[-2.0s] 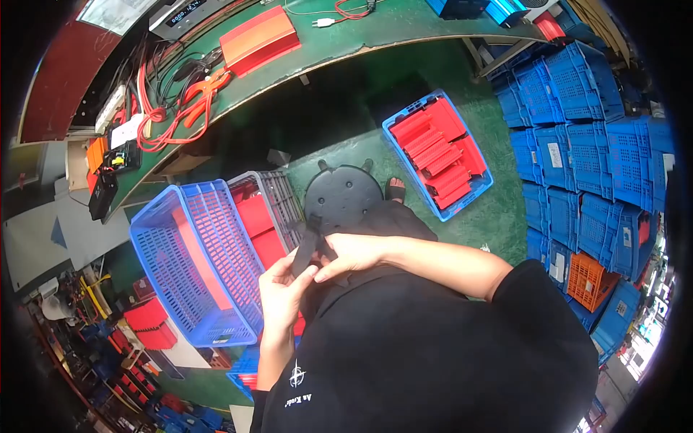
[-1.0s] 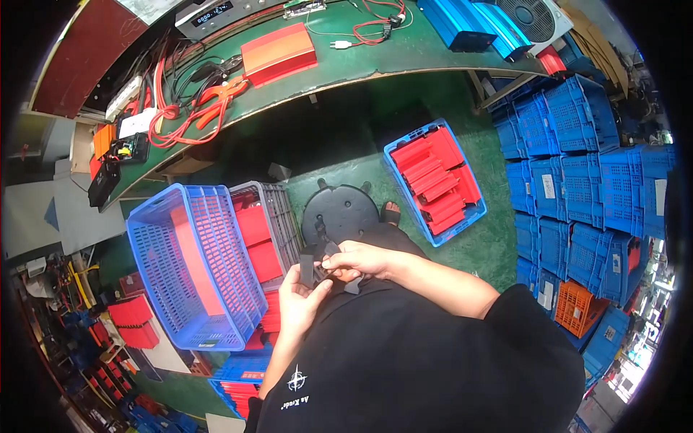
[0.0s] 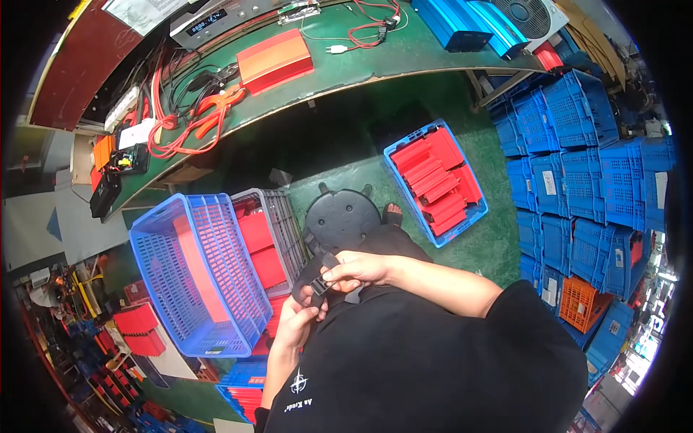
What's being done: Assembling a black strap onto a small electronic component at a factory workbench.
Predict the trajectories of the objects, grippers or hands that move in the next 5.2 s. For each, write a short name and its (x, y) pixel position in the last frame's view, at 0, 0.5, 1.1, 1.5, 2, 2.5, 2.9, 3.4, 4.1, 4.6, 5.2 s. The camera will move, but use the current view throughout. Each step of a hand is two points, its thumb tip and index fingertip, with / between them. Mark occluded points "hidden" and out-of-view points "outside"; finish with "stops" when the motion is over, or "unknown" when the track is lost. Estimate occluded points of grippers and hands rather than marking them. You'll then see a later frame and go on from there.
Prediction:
left hand: (317, 306)/(318, 296) (258, 295)/(235, 285) (317, 297)/(304, 283) (315, 292)/(304, 277) (313, 295)/(302, 285) (313, 304)/(305, 294) (313, 310)/(309, 310) (303, 301)/(307, 296) (313, 302)/(312, 299) (315, 309)/(308, 302) (319, 301)/(314, 300)
right hand: (324, 275)/(338, 287) (320, 268)/(329, 284) (318, 270)/(321, 276) (319, 282)/(324, 281) (322, 295)/(317, 282) (326, 299)/(314, 280) (328, 303)/(315, 285) stops

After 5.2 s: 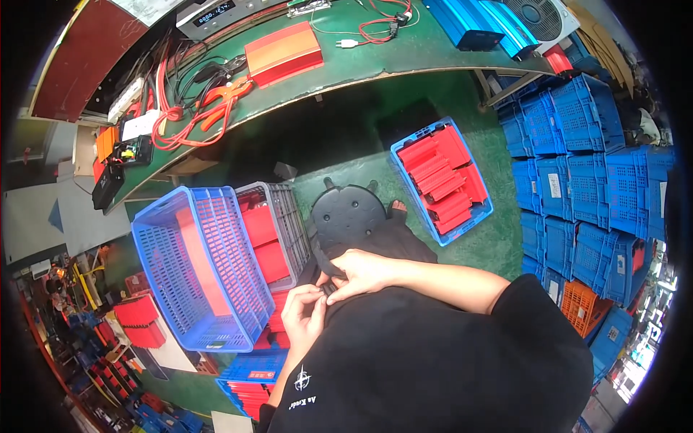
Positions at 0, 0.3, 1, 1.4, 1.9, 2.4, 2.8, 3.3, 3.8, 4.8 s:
black strap with buckle: (327, 279) (330, 280) (335, 277) (328, 284) (332, 276) (332, 267) (333, 271) (335, 268) (328, 273) (328, 256)
left hand: (324, 298)/(319, 297) (328, 306)/(324, 298) (332, 302)/(327, 300) (332, 299)/(325, 292) (336, 297)/(328, 288) (330, 290)/(327, 282) (326, 286)/(320, 284) (326, 287)/(320, 278) (313, 265)/(309, 259) (293, 238)/(285, 250)
right hand: (333, 303)/(324, 285) (334, 305)/(328, 285) (344, 298)/(343, 287) (342, 296)/(344, 284) (340, 289)/(332, 275) (332, 282)/(339, 269) (334, 288)/(334, 277) (333, 288)/(336, 282) (331, 283)/(333, 279) (339, 260)/(350, 283)

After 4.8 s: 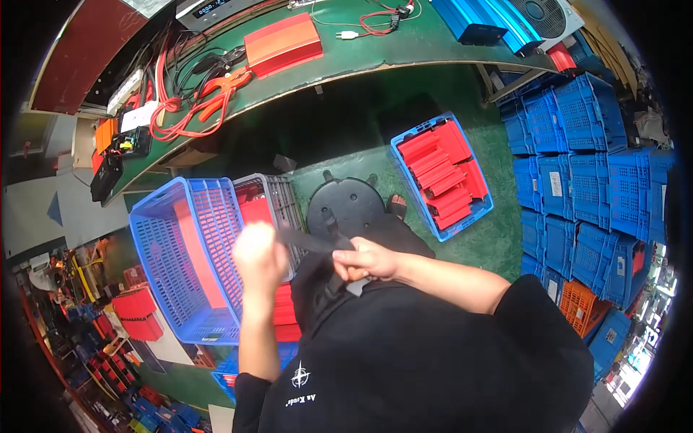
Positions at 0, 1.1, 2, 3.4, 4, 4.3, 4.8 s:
black strap with buckle: (323, 249) (315, 271) (316, 273) (315, 282) (319, 283) (317, 285) (312, 286)
left hand: (287, 231)/(278, 242) (324, 290)/(311, 276) (325, 297)/(314, 279) (330, 305)/(315, 291) (329, 308)/(323, 295) (328, 312)/(322, 303) (317, 314)/(307, 301)
right hand: (334, 253)/(344, 277) (322, 292)/(314, 274) (331, 294)/(324, 276) (335, 306)/(320, 288) (339, 310)/(325, 293) stops

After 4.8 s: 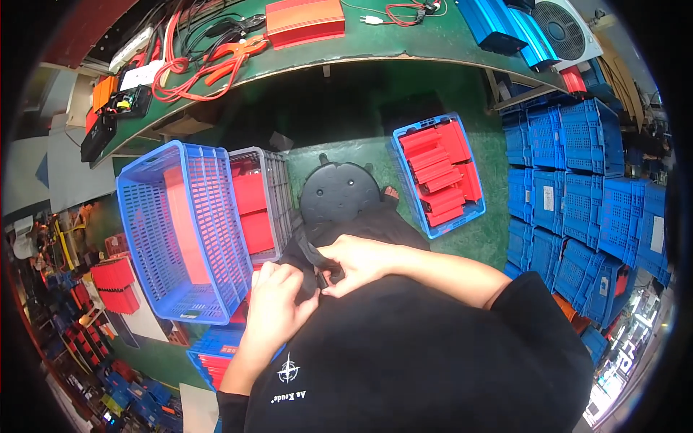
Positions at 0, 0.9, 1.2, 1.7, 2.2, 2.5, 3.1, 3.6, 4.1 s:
black strap with buckle: (309, 266) (314, 264) (318, 255) (314, 264) (306, 258) (318, 245) (323, 220) (320, 247) (344, 210)
left hand: (312, 296)/(303, 282) (314, 278)/(319, 247) (296, 281)/(302, 254) (300, 259)/(310, 239) (288, 243)/(288, 230) (313, 195)/(311, 186) (295, 183)/(307, 183) (298, 220)/(288, 235) (296, 186)/(271, 170)
right hand: (330, 292)/(321, 274) (322, 293)/(316, 271) (319, 293)/(319, 274) (311, 286)/(322, 270) (314, 276)/(331, 271) (323, 268)/(337, 265) (331, 238)/(335, 240) (325, 242)/(313, 240) (326, 216)/(323, 212)

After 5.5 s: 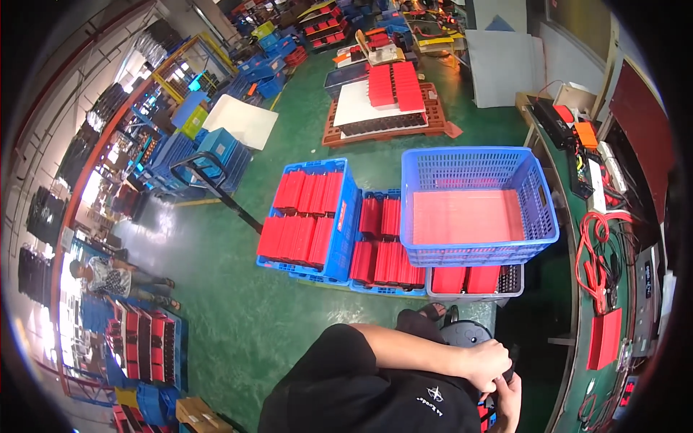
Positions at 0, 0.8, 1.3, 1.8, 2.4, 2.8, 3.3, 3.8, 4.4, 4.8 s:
black strap with buckle: (505, 376) (483, 389) (464, 364) (461, 367) (457, 370) (458, 368) (418, 406) (390, 412) (264, 364) (213, 357)
left hand: (488, 381)/(493, 370) (456, 390)/(465, 374) (461, 378)/(454, 369) (464, 369)/(459, 360) (455, 379)/(450, 369) (437, 351)/(437, 354) (415, 415)/(411, 408) (359, 411)/(368, 398) (272, 368)/(276, 364) (212, 356)/(215, 353)
right hand: (500, 372)/(493, 374) (493, 390)/(487, 395) (471, 368)/(470, 373) (462, 364)/(468, 360) (456, 367)/(460, 376) (475, 365)/(474, 385) (439, 400)/(433, 419) (410, 414)/(405, 422) (252, 362)/(261, 369) (213, 357)/(220, 362)

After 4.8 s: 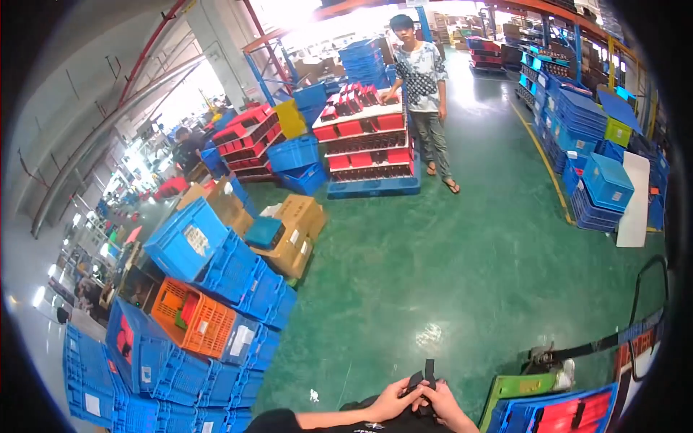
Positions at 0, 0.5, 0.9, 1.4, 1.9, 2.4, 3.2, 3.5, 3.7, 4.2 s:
black strap with buckle: (420, 383) (412, 311) (406, 258) (395, 206) (390, 195) (399, 186) (393, 184) (397, 192) (409, 184) (441, 188)
left hand: (422, 390)/(426, 384) (410, 311)/(412, 308) (404, 261)/(408, 263) (388, 208)/(393, 212) (378, 204)/(380, 206) (393, 188)/(393, 192) (386, 187)/(387, 192) (394, 188)/(395, 195) (413, 181)/(408, 184) (387, 77)/(383, 81)
right hand: (420, 385)/(413, 393) (411, 308)/(411, 322) (409, 254)/(408, 263) (392, 205)/(391, 214) (389, 188)/(390, 200) (393, 186)/(391, 195) (391, 181)/(386, 186) (398, 190)/(394, 198) (397, 194)/(396, 198) (429, 186)/(426, 190)

